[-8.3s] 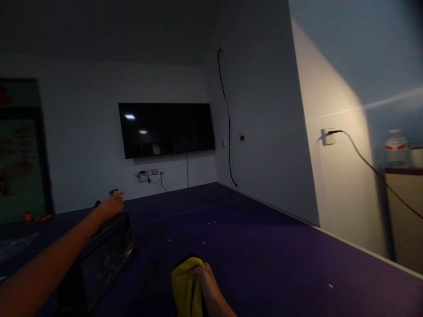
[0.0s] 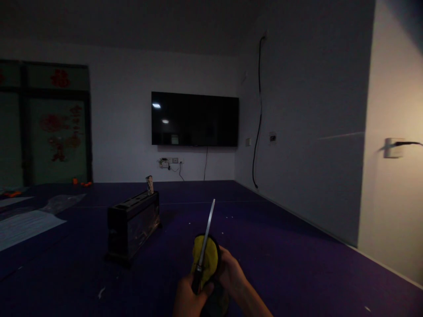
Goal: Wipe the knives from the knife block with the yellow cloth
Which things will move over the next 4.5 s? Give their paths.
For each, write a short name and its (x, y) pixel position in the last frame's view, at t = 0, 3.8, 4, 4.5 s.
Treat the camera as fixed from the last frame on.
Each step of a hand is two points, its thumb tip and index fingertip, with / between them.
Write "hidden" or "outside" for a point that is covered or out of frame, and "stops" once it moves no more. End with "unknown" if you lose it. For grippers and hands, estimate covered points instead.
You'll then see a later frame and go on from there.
honing steel with black handle: (205, 244) (221, 258) stops
left hand: (213, 284)/(208, 276) (226, 301)/(219, 286) (227, 303)/(216, 285) (225, 312)/(211, 285)
right hand: (216, 253)/(209, 247) (228, 242)/(223, 243) (230, 241)/(225, 240) (226, 242)/(223, 242)

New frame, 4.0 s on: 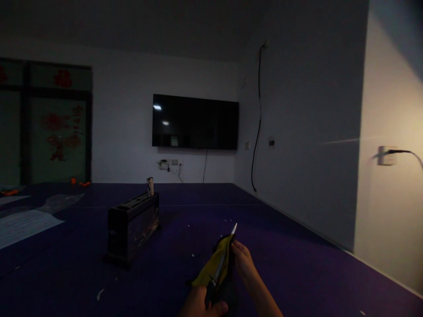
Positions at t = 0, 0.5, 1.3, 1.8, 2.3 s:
yellow cloth with dark edging: (214, 266) (213, 267) (211, 268) (210, 268) (206, 267)
honing steel with black handle: (221, 261) (218, 263) (215, 262) (212, 255) (211, 251)
left hand: (226, 305)/(215, 288) (224, 314)/(210, 287) (219, 308)/(206, 291) (216, 297)/(202, 290) (213, 293)/(200, 287)
right hand: (229, 243)/(224, 243) (226, 245)/(222, 245) (220, 249)/(217, 248) (212, 254)/(208, 254) (205, 261)/(202, 257)

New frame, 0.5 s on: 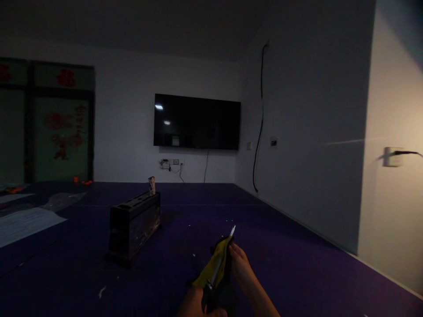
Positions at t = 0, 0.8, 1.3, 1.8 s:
honing steel with black handle: (219, 263) (216, 263) (213, 255) (212, 251)
left hand: (225, 314)/(211, 287) (220, 309)/(207, 291) (217, 297)/(203, 290) (214, 293)/(201, 287)
right hand: (227, 245)/(223, 245) (221, 249)/(218, 248) (213, 254)/(209, 254) (207, 261)/(203, 257)

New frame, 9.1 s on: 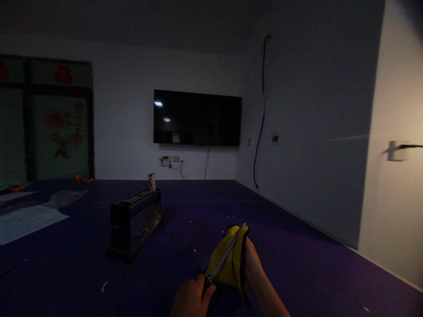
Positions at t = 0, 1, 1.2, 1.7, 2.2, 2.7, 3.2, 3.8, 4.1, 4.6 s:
yellow cloth with dark edging: hidden (225, 262) (224, 263) (222, 265) (218, 265) (213, 265) stops
honing steel with black handle: (225, 256) (221, 251) (220, 251) (219, 249) (217, 247) (214, 246) (214, 245) (213, 244) (213, 245) (208, 236)
left hand: (209, 285)/(204, 284) (207, 281)/(203, 284) (207, 280)/(203, 283) (206, 277)/(203, 281) (206, 276)/(203, 281) (203, 274)/(201, 281) (202, 274)/(201, 277) (201, 273)/(200, 278) (201, 273)/(200, 276) (200, 272)/(197, 265)

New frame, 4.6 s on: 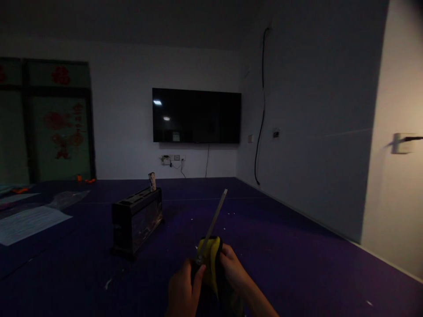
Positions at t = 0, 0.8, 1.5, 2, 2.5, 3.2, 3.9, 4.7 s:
honing steel with black handle: (209, 233) (200, 234) (204, 234) (199, 234) (206, 234) (202, 234) (199, 234) (209, 235)
left hand: (201, 269)/(198, 262) (196, 260)/(195, 257) (197, 262)/(197, 260) (195, 260)/(196, 257) (198, 264)/(201, 259) unknown
right hand: (212, 249)/(206, 247) (208, 258)/(198, 256) (206, 258)/(197, 255) (213, 251)/(209, 250) (212, 256)/(208, 256) (208, 259)/(201, 262) (208, 256)/(201, 259) (208, 255)/(199, 257)

